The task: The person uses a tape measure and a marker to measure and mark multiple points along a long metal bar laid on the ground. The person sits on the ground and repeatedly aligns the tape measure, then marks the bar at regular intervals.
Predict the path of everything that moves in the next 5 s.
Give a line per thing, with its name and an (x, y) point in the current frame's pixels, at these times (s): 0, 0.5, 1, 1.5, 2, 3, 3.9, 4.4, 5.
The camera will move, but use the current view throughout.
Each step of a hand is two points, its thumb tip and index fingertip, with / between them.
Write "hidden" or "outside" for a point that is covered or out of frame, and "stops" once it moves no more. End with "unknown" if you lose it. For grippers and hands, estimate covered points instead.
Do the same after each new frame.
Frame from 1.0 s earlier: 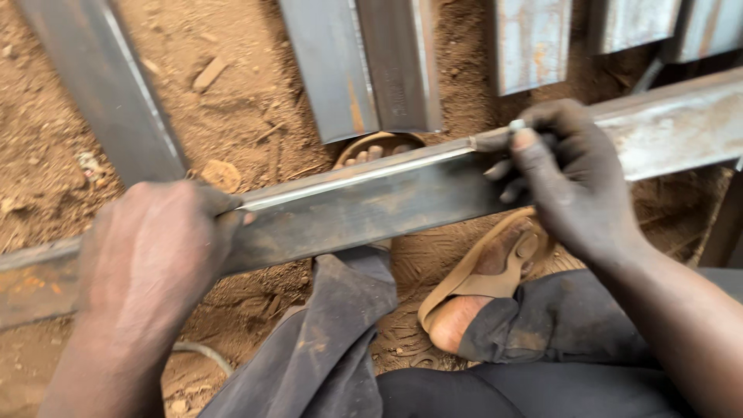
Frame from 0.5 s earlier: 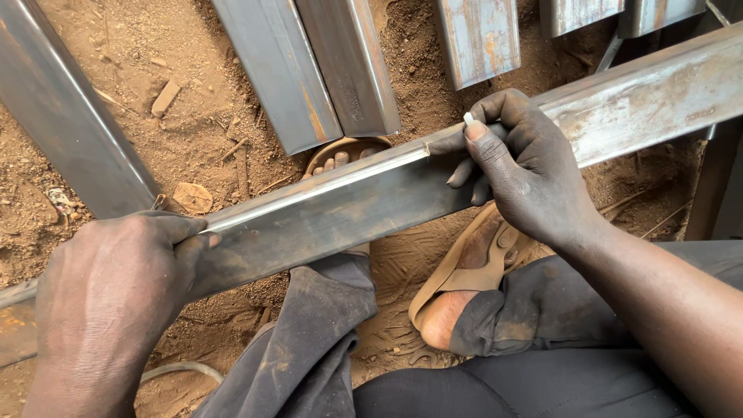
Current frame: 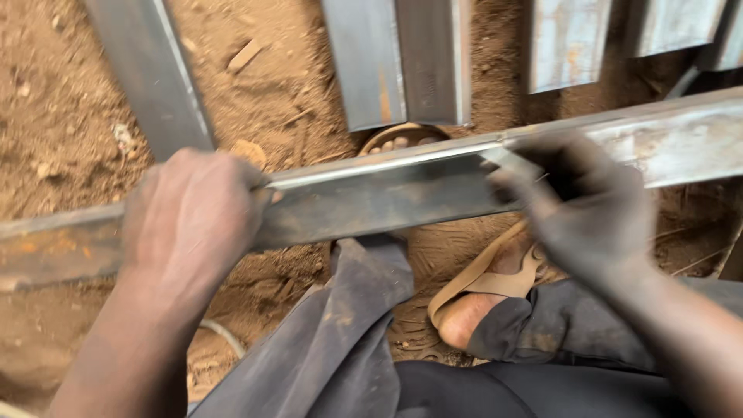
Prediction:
tape measure with thin metal blade: (360, 168) (360, 166) (359, 169) (346, 173) (290, 186) stops
small white chalk marker: (511, 161) (425, 167) (426, 170) (511, 148) (464, 148) (410, 188) (400, 179) (393, 191) (401, 173)
left hand: (261, 188)/(254, 191) (265, 191)/(252, 193) (270, 192)/(251, 195) (238, 200)/(232, 202) (190, 217)/(186, 209) (194, 204)/(186, 199) stops
right hand: (504, 175)/(512, 154) (431, 174)/(439, 179) (429, 178)/(439, 183) (501, 146)/(516, 148) (469, 158)/(474, 147) (409, 192)/(417, 186) (407, 188)/(417, 189) (410, 197)/(403, 194) (407, 180)/(416, 179)

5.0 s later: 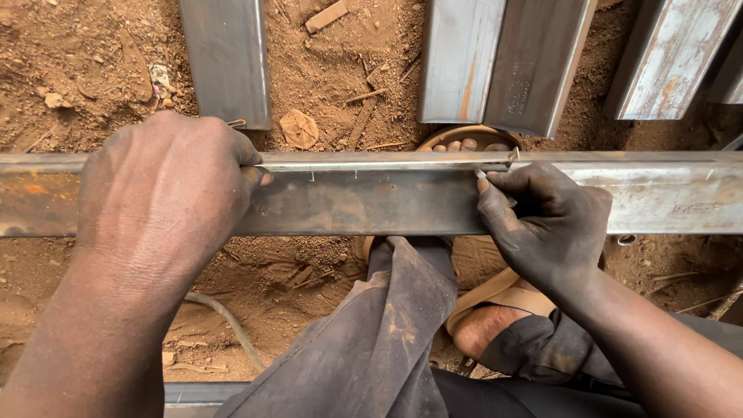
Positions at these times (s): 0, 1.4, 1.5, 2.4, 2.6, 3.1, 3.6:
tape measure with thin metal blade: (362, 165) (333, 166) (332, 166) (331, 167) (331, 166) (341, 165) (340, 166)
small white chalk marker: (481, 175) (510, 163) (510, 163) (510, 160) (512, 157) (517, 155) (407, 188)
left hand: (252, 175)/(241, 170) (217, 177)/(210, 168) (216, 179)/(208, 169) (213, 178)/(209, 166) (206, 172)/(217, 163) (199, 163)/(204, 165) (206, 161)/(191, 162)
right hand: (487, 184)/(495, 185) (521, 175)/(525, 163) (521, 175)/(525, 163) (520, 169)/(523, 158) (522, 167)/(528, 160) (526, 162)/(533, 155) (418, 204)/(425, 190)

